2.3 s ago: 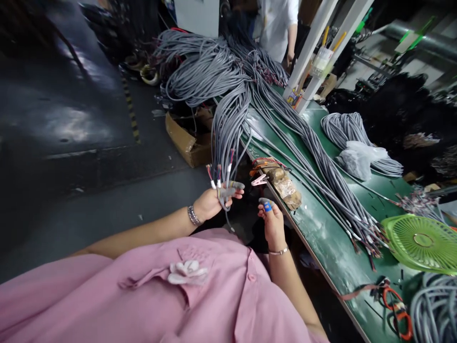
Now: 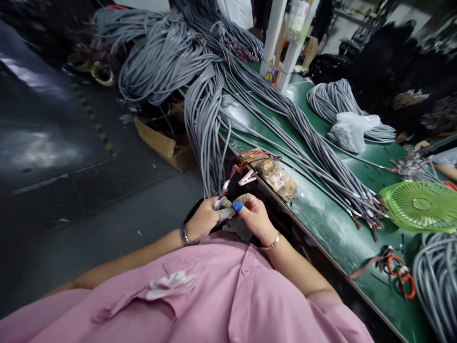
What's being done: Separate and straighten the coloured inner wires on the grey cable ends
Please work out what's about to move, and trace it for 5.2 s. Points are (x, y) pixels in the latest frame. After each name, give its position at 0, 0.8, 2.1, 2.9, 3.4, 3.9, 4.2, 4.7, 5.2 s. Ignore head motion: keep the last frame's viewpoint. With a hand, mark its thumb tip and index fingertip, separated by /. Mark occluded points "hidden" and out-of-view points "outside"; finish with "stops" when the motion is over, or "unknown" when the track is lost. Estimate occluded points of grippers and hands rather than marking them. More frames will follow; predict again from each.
bunch of grey cable ends with coloured wires: (221, 194) (217, 185) (217, 187) (221, 180) (225, 178) (222, 180) (221, 180) (222, 180) (217, 180)
left hand: (237, 212)/(229, 215) (231, 197)/(229, 200) (233, 199)/(229, 203) (231, 193)/(229, 198) (235, 191)/(232, 194) (234, 194)/(230, 196) stops
right hand: (236, 204)/(238, 204) (239, 199)/(239, 201) (238, 196)/(241, 200) (255, 179)/(247, 186) (256, 174)/(247, 179) (262, 175)/(246, 180) (256, 176)/(246, 180) (255, 175)/(246, 176) (259, 175)/(245, 179)

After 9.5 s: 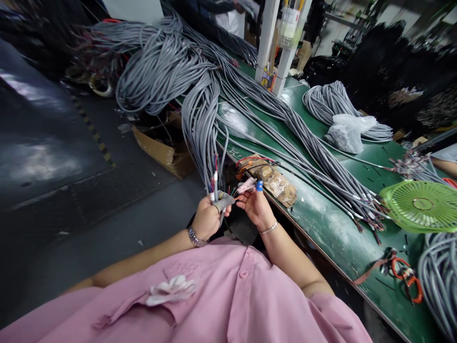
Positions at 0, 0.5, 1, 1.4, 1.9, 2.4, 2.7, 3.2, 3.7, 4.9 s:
bunch of grey cable ends with coloured wires: (214, 190) (223, 207) (218, 196) (220, 197) (213, 196) (219, 197) (217, 197) (215, 195) (212, 192) (225, 186)
left hand: (231, 199)/(228, 201) (236, 220)/(235, 223) (235, 205)/(231, 208) (232, 211)/(230, 214) (229, 206)/(226, 209) (232, 210)/(231, 213) (231, 209)/(228, 212) (230, 206)/(227, 208) (229, 202)/(225, 206) (237, 201)/(236, 202)
right hand: (259, 182)/(243, 189) (234, 210)/(236, 210) (238, 203)/(240, 204) (235, 204)/(236, 204) (236, 202)/(235, 201) (238, 199)/(238, 202) (235, 204)/(237, 205) (237, 205)/(239, 207) (245, 200)/(243, 202) (254, 182)/(244, 186)

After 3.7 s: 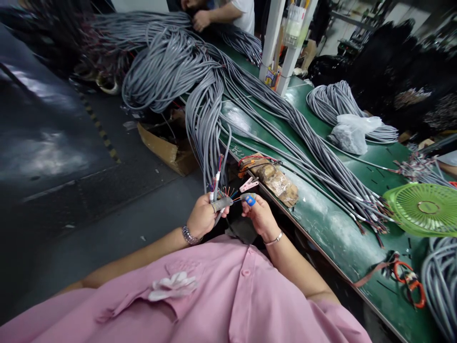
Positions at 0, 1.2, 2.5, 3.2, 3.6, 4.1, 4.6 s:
bunch of grey cable ends with coloured wires: (214, 190) (227, 184) (228, 185) (228, 185) (230, 185) (223, 185) (225, 184)
left hand: (230, 200)/(227, 204) (239, 199)/(238, 200) (241, 199)/(238, 200) (240, 199)/(235, 201) (241, 200)/(238, 203) (237, 199)/(235, 201) (239, 198)/(235, 200)
right hand: (247, 198)/(244, 201) (256, 180)/(246, 184) (256, 181)/(248, 188) (257, 182)/(248, 186) (256, 181)/(249, 187) (256, 182)/(249, 186) (258, 177)/(246, 183)

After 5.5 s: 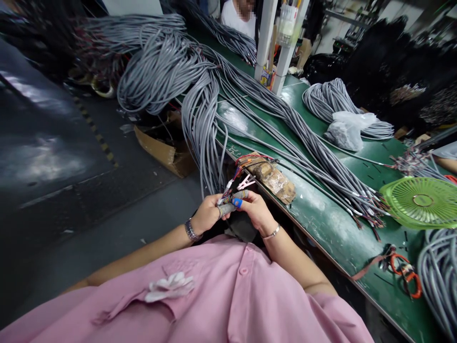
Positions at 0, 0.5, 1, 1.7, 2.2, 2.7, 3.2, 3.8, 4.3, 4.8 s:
bunch of grey cable ends with coloured wires: (224, 195) (218, 190) (218, 183) (219, 192) (224, 203) (224, 203) (226, 203) (215, 188) (219, 183) (221, 192)
left hand: (234, 207)/(230, 211) (230, 202)/(226, 206) (232, 193)/(229, 197) (231, 206)/(227, 208) (234, 215)/(230, 217) (235, 214)/(231, 217) (234, 216)/(231, 218) (230, 201)/(228, 202) (234, 195)/(230, 197) (233, 205)/(230, 208)
right hand: (234, 202)/(236, 199) (242, 194)/(239, 195) (254, 177)/(243, 182) (246, 194)/(238, 198) (234, 205)/(236, 208) (238, 206)/(240, 209) (232, 205)/(235, 208) (259, 181)/(242, 189) (253, 178)/(244, 183) (242, 195)/(240, 199)

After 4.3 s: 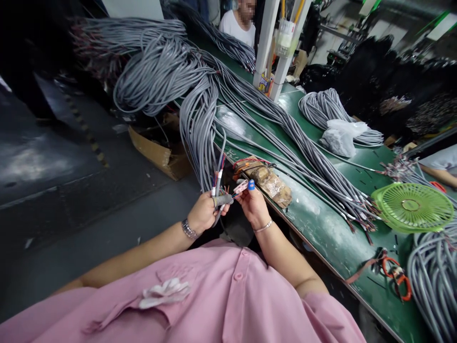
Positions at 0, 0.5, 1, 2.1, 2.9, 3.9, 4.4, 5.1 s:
bunch of grey cable ends with coloured wires: (216, 186) (218, 195) (220, 197) (212, 188) (214, 191) (214, 188) (219, 199) (219, 197)
left hand: (231, 198)/(228, 200) (230, 209)/(227, 211) (230, 211)/(228, 214) (228, 199)/(226, 199) (229, 201)/(227, 202) (231, 198)/(228, 199) (231, 212)/(228, 215) (232, 209)/(228, 213)
right hand: (251, 181)/(241, 186) (239, 199)/(237, 202) (238, 203)/(236, 206) (248, 186)/(241, 194) (257, 181)/(241, 188) (253, 181)/(242, 187) (233, 205)/(235, 206) (235, 205)/(236, 205)

